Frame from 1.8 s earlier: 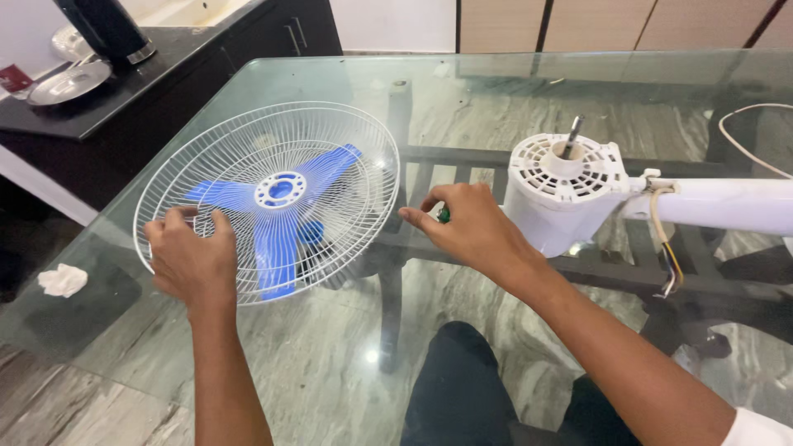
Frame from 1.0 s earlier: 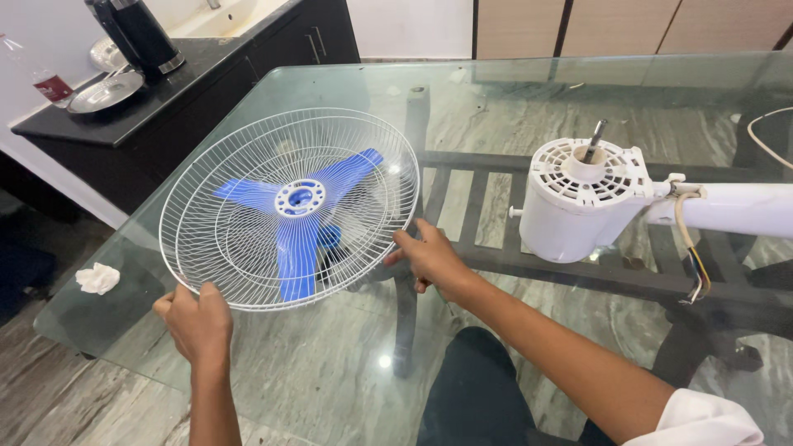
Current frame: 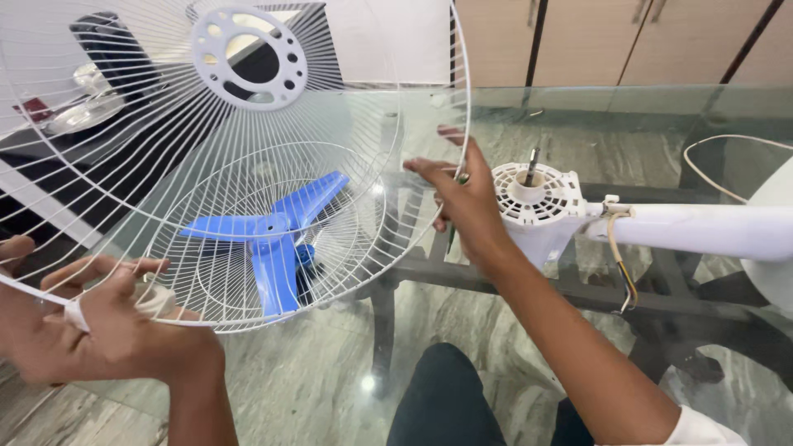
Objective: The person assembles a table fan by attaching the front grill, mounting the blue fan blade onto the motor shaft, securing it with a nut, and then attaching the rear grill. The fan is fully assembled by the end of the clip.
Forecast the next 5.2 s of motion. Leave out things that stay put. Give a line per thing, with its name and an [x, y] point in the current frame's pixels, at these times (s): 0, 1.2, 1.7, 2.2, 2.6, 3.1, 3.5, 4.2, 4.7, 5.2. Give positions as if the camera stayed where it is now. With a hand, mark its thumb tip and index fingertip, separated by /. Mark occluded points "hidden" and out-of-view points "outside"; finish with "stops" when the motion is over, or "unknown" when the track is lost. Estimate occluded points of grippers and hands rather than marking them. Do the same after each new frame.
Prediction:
white wire fan grill with perforated hub: [249, 58] [509, 142] [507, 184] [504, 186] [552, 197] [552, 197] [552, 197] [609, 198] stops
white plastic locking nut: [78, 315] [324, 266] [322, 279] [284, 256] [504, 180] [603, 217] [671, 168] [618, 179] [612, 188] [611, 186]
green-handled screwdriver: [461, 180] hidden hidden outside [709, 205] [721, 256] outside hidden hidden hidden
left hand: [121, 279]/[45, 246] [347, 250]/[327, 201] [346, 262]/[334, 222] [307, 220]/[304, 221] [537, 189]/[515, 131] [628, 232]/[627, 95] [551, 146]/[509, 100] [418, 173]/[417, 140] [417, 173]/[419, 137] [415, 171]/[420, 134]
right hand: [420, 165]/[439, 133] [750, 198]/[743, 227] [750, 222]/[785, 247] [723, 194]/[767, 186] [599, 231]/[610, 159] [597, 299]/[602, 164] [662, 225]/[667, 138] [641, 204]/[592, 159] [631, 218]/[584, 171] [609, 222]/[614, 167]

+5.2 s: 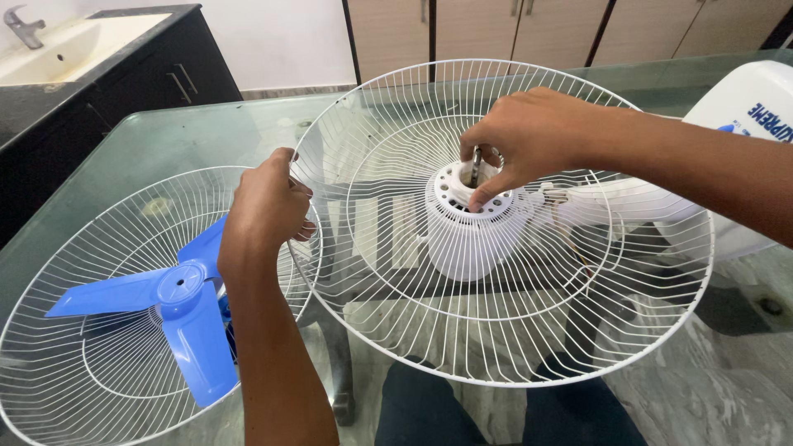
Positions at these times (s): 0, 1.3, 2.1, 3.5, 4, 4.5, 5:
green-handled screwdriver: hidden hidden hidden [515, 134] [504, 152] [512, 149] [520, 146]
left hand: [292, 194]/[294, 155] [289, 192]/[293, 154] [287, 193]/[289, 154] [454, 252]/[443, 199] [456, 256]/[446, 219] [458, 254]/[453, 213] [455, 257]/[446, 217]
right hand: [477, 213]/[476, 162] [489, 204]/[449, 167] [490, 199]/[448, 167] [502, 186]/[461, 159] [473, 205]/[487, 164] [503, 223]/[477, 145] [498, 222]/[500, 152]

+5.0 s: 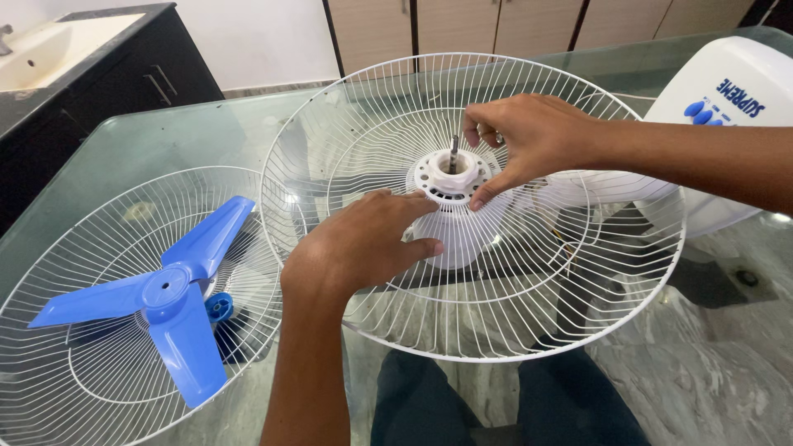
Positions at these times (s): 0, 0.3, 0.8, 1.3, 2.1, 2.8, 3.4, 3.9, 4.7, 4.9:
white plastic locking nut: [452, 168] [450, 171] [447, 172] [446, 172] [444, 172] [443, 175] [445, 174] [440, 176] stops
green-handled screwdriver: [498, 138] [487, 143] [482, 143] [484, 146] [483, 149] [480, 147] [484, 151] [479, 155] stops
right hand: [480, 215]/[479, 144] [478, 217]/[458, 148] [473, 220]/[440, 146] [473, 218]/[492, 170] [471, 217]/[492, 172] [470, 224]/[476, 171] [467, 220]/[436, 154] [465, 224]/[471, 170] [464, 224]/[451, 163] [464, 224]/[470, 174]

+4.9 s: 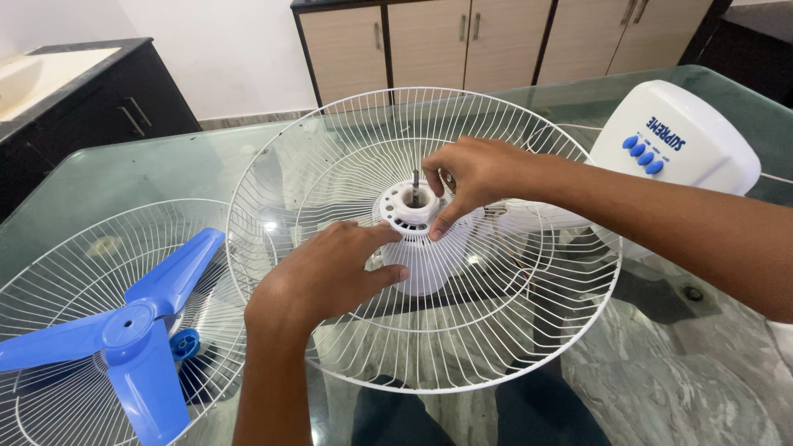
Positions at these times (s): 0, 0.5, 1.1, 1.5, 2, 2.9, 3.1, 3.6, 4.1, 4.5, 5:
right hand: [440, 244]/[444, 197] [441, 248]/[405, 189] [442, 245]/[445, 198] [439, 245]/[399, 189] [444, 243]/[439, 189] [433, 239]/[403, 194] [411, 218]/[440, 195] [421, 234]/[418, 188] [412, 220]/[446, 199] [434, 234]/[401, 177] [419, 232]/[410, 167]

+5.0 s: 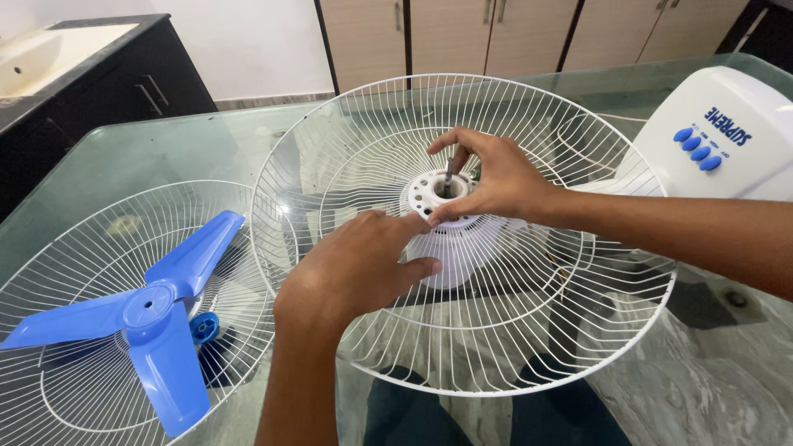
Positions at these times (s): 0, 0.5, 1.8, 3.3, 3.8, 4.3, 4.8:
left hand: [437, 269]/[424, 227] [436, 270]/[412, 240] [431, 267]/[411, 234] [428, 270]/[408, 233] [431, 269]/[409, 237] [430, 268]/[410, 236] [423, 262]/[409, 227]
right hand: [436, 222]/[430, 155] [453, 229]/[416, 163] [456, 216]/[424, 169] [433, 219]/[442, 179] [461, 219]/[418, 185] [446, 221]/[434, 180] [435, 222]/[439, 178]

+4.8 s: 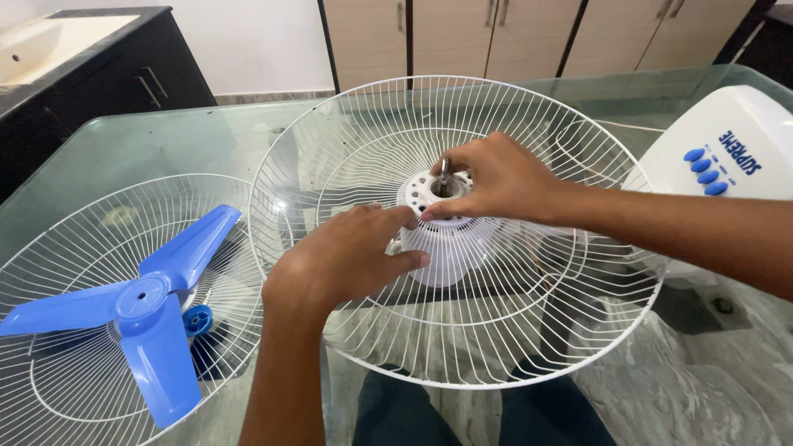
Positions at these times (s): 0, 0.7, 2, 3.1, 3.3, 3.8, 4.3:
left hand: [424, 260]/[410, 225] [426, 267]/[408, 234] [426, 263]/[411, 233] [422, 261]/[405, 232] [421, 260]/[402, 233] [264, 200]/[248, 156] [260, 198]/[261, 188]
right hand: [436, 221]/[441, 178] [457, 219]/[425, 183] [469, 220]/[425, 184] [441, 221]/[437, 176] [440, 222]/[434, 175] [470, 196]/[478, 163] [471, 188]/[474, 160]

